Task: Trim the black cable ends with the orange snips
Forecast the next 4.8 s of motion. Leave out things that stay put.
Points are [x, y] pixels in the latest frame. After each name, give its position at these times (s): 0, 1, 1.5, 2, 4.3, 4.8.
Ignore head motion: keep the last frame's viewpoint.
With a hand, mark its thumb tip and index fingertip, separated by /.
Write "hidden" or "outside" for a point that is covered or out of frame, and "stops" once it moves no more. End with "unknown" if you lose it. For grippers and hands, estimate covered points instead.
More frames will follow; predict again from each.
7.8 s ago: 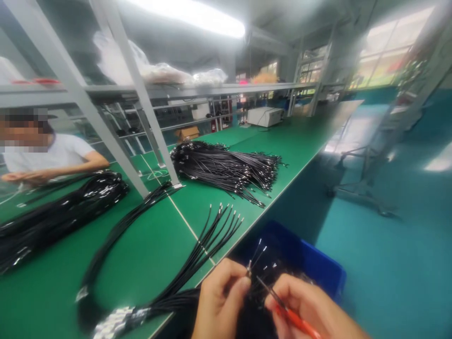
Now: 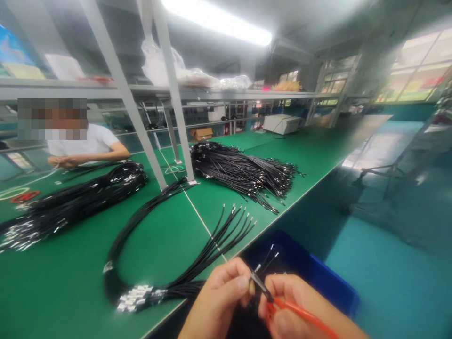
orange-handled snips: [280, 305] hidden hidden [304, 305] [317, 317] [317, 287]
black cable: [251, 285] [252, 288] [252, 287] [260, 273] [278, 289] hidden
left hand: [282, 278]/[278, 291] [282, 280]/[280, 292] [282, 281]/[278, 292] [287, 279]/[286, 290] [306, 295]/[311, 306] [245, 251]/[250, 255]

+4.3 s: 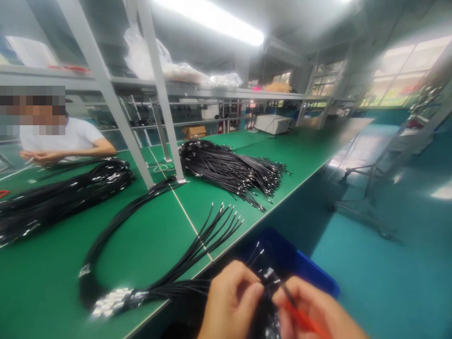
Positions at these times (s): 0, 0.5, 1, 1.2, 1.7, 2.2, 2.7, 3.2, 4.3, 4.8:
orange-handled snips: [298, 314] [300, 283] [303, 277] [293, 280] [286, 285] [284, 287] [273, 289] [274, 289] [275, 286] [268, 278]
black cable: hidden [200, 239] [250, 247] [261, 266] [260, 284] [258, 286] [251, 283] [246, 279] [247, 279] [237, 266]
left hand: [290, 292]/[294, 303] [233, 251]/[238, 254] [281, 257]/[283, 254] [292, 277]/[289, 281] [297, 300]/[280, 303] [294, 304]/[277, 307] [287, 289]/[278, 294] [277, 272]/[277, 286] [265, 279]/[281, 271] [268, 276]/[269, 284]
right hand: [329, 325]/[305, 296] [307, 273]/[311, 262] [312, 262]/[316, 256] [301, 271]/[307, 258] [292, 274]/[300, 262] [290, 277]/[297, 265] [287, 278]/[288, 270] [288, 276]/[289, 269] [287, 276]/[288, 265] [280, 268]/[282, 258]

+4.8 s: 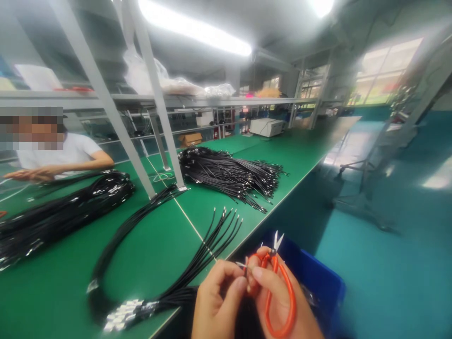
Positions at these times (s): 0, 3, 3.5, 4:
orange-handled snips: [275, 278] hidden hidden [305, 280]
black cable: [245, 269] [245, 269] [250, 267] [269, 277]
left hand: [275, 276]/[277, 284] [276, 274]/[275, 280] [275, 275]/[279, 280] [285, 281]/[293, 288]

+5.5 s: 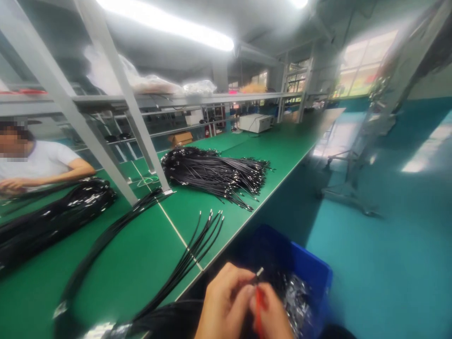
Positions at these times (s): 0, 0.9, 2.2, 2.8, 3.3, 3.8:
orange-handled snips: hidden [272, 282] [267, 289] [262, 284] [255, 276] [251, 289]
black cable: [254, 279] [246, 292] [237, 287] [235, 281] [230, 279] [226, 274]
left hand: [283, 287]/[289, 287] [279, 293]/[277, 305] [265, 270]/[266, 281] [249, 277]/[263, 271] [266, 282]/[260, 293] [263, 279]/[257, 293]

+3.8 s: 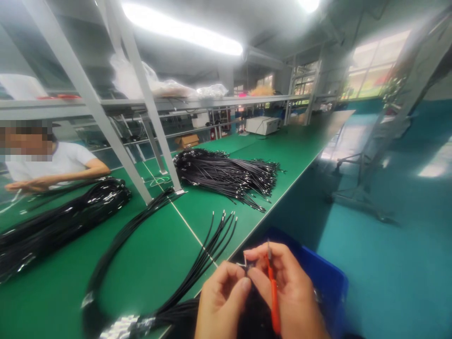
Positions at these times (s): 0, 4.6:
orange-handled snips: [273, 284] [288, 281]
right hand: [280, 266]/[286, 258] [295, 276]/[308, 262]

